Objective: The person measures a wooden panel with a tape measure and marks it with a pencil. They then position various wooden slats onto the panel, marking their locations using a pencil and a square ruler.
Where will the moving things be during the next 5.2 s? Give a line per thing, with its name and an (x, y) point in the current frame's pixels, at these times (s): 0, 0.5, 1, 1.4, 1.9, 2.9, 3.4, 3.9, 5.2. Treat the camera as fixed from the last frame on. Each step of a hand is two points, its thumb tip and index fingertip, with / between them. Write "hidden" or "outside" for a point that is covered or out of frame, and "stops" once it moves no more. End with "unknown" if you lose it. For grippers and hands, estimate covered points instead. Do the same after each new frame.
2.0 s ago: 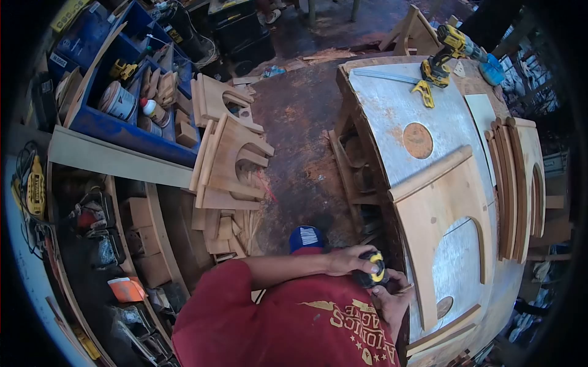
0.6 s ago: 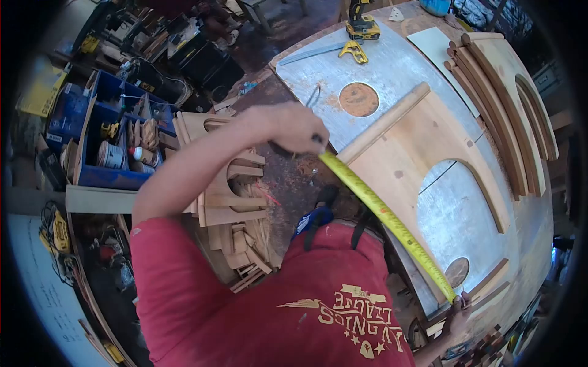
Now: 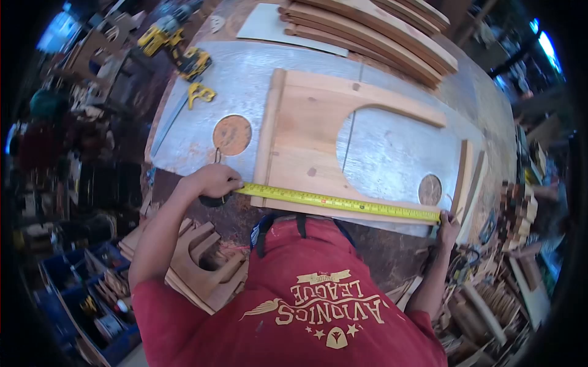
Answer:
yellow and black tape measure: (215, 196) (205, 206) (195, 203) (208, 200) (224, 198) stops
wooden pencil: hidden hidden (442, 222) (448, 218) (446, 218) (352, 225) (339, 194) (334, 191) (334, 192)
left hand: (240, 186)/(236, 186) (219, 211)/(225, 196) (213, 210)/(223, 191) (225, 208)/(233, 198) (253, 198)/(242, 195) (254, 200)/(246, 201) stops
right hand: (443, 212)/(442, 212) (440, 211)/(439, 213) (440, 210)/(439, 214) (440, 211)/(440, 214) (441, 210)/(441, 214) (389, 215)/(355, 218) (310, 200)/(310, 195) (305, 201)/(310, 200) (305, 197)/(314, 200)

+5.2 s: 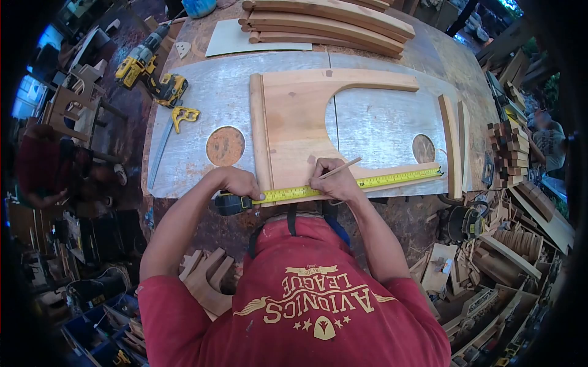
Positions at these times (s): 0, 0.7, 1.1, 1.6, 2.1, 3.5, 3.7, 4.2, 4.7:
yellow and black tape measure: (231, 204) (232, 203) (232, 202) (232, 203) (231, 203) (232, 137) (233, 124) (229, 113) (229, 110)
wooden pencil: (337, 170) (335, 172) (335, 172) (335, 172) (371, 187) (378, 199) (378, 198) (380, 151) (319, 66)
left hand: (263, 200)/(256, 206) (263, 199)/(257, 206) (262, 200)/(257, 207) (262, 200)/(257, 206) (261, 196)/(253, 198) (261, 121)/(254, 128) (260, 110)/(252, 116) (256, 99)/(247, 105) (255, 99)/(247, 105)
right hand: (312, 182)/(321, 183) (309, 183)/(317, 184) (309, 183)/(318, 184) (309, 183)/(318, 184) (337, 180)/(344, 185) (366, 173)/(368, 172) (367, 171)/(368, 171) (361, 135)/(362, 138) (296, 79)/(301, 79)

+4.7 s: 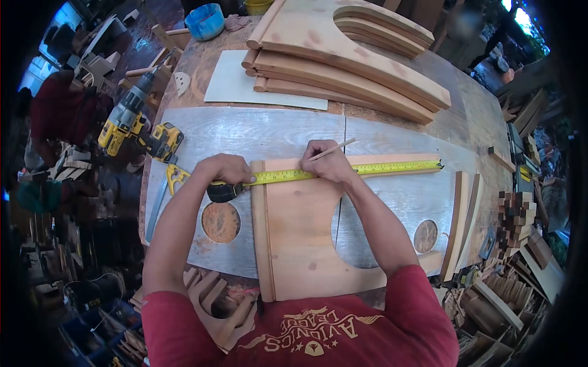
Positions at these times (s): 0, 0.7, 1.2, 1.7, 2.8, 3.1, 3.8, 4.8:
yellow and black tape measure: (224, 191) (224, 189) (224, 189) (223, 231) (193, 218) (190, 225) stops
wooden pencil: (331, 150) (326, 156) (326, 156) (371, 184) (445, 276) (431, 283) (307, 310) (322, 307)
curved wooden slat: (457, 226) (457, 226) (457, 226) (457, 226) (457, 225) (438, 237) (289, 241) (290, 239)
left hand: (253, 182)/(245, 182) (254, 179)/(245, 188) (254, 181)/(246, 188) (251, 235)/(251, 209) (190, 210)/(163, 209) (264, 261)/(238, 244) (295, 226)/(271, 195) (296, 176)/(291, 160)
right hand: (301, 165)/(308, 164) (299, 167)/(306, 166) (299, 166)/(306, 166) (336, 173)/(343, 179) (446, 267)/(456, 264) (426, 281)/(429, 275) (292, 320)/(307, 302) (295, 312)/(299, 303)

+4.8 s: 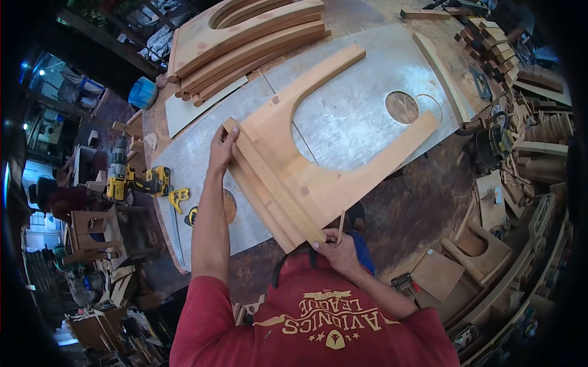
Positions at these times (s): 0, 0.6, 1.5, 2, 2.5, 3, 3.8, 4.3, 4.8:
wooden pencil: (341, 227) (350, 224) stops
curved wooden slat: (274, 183) (280, 180) (286, 170) stops
right hand: (313, 243)/(317, 236) (321, 237)/(324, 230) (326, 232)/(329, 228) stops

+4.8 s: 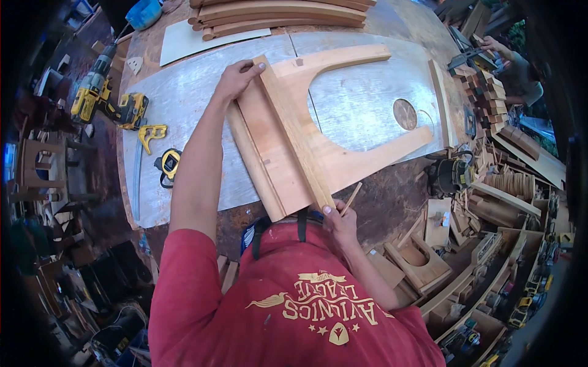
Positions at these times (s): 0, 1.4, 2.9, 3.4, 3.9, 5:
wooden pencil: (350, 200) (351, 199) (301, 78) (361, 205) (271, 231) (312, 234)
left hand: (265, 65)/(253, 65) (265, 65)/(252, 64) (296, 144)/(282, 94) (292, 142)/(281, 103) (295, 118)/(293, 105) (301, 110)/(290, 101)
right hand: (324, 205)/(322, 204) (323, 206)/(321, 203) (295, 74)/(290, 67) (356, 205)/(350, 198) (265, 220)/(258, 204) (305, 239)/(311, 234)

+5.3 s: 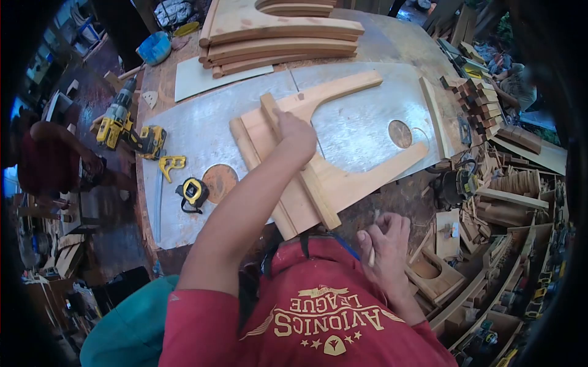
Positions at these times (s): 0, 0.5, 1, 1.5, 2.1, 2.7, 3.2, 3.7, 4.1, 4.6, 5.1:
wooden pencil: (373, 246) (335, 211) (361, 204) (367, 212) stops
curved wooden slat: (300, 161) (305, 158) (318, 155) (315, 155) stops
left hand: (301, 150)/(297, 133) (309, 167)/(287, 129) (320, 147)/(293, 128) (277, 98)/(269, 95) stops
right hand: (365, 229)/(372, 228) (328, 217)/(338, 198) (352, 212)/(359, 193) (345, 215)/(353, 205) (346, 213)/(348, 205) stops

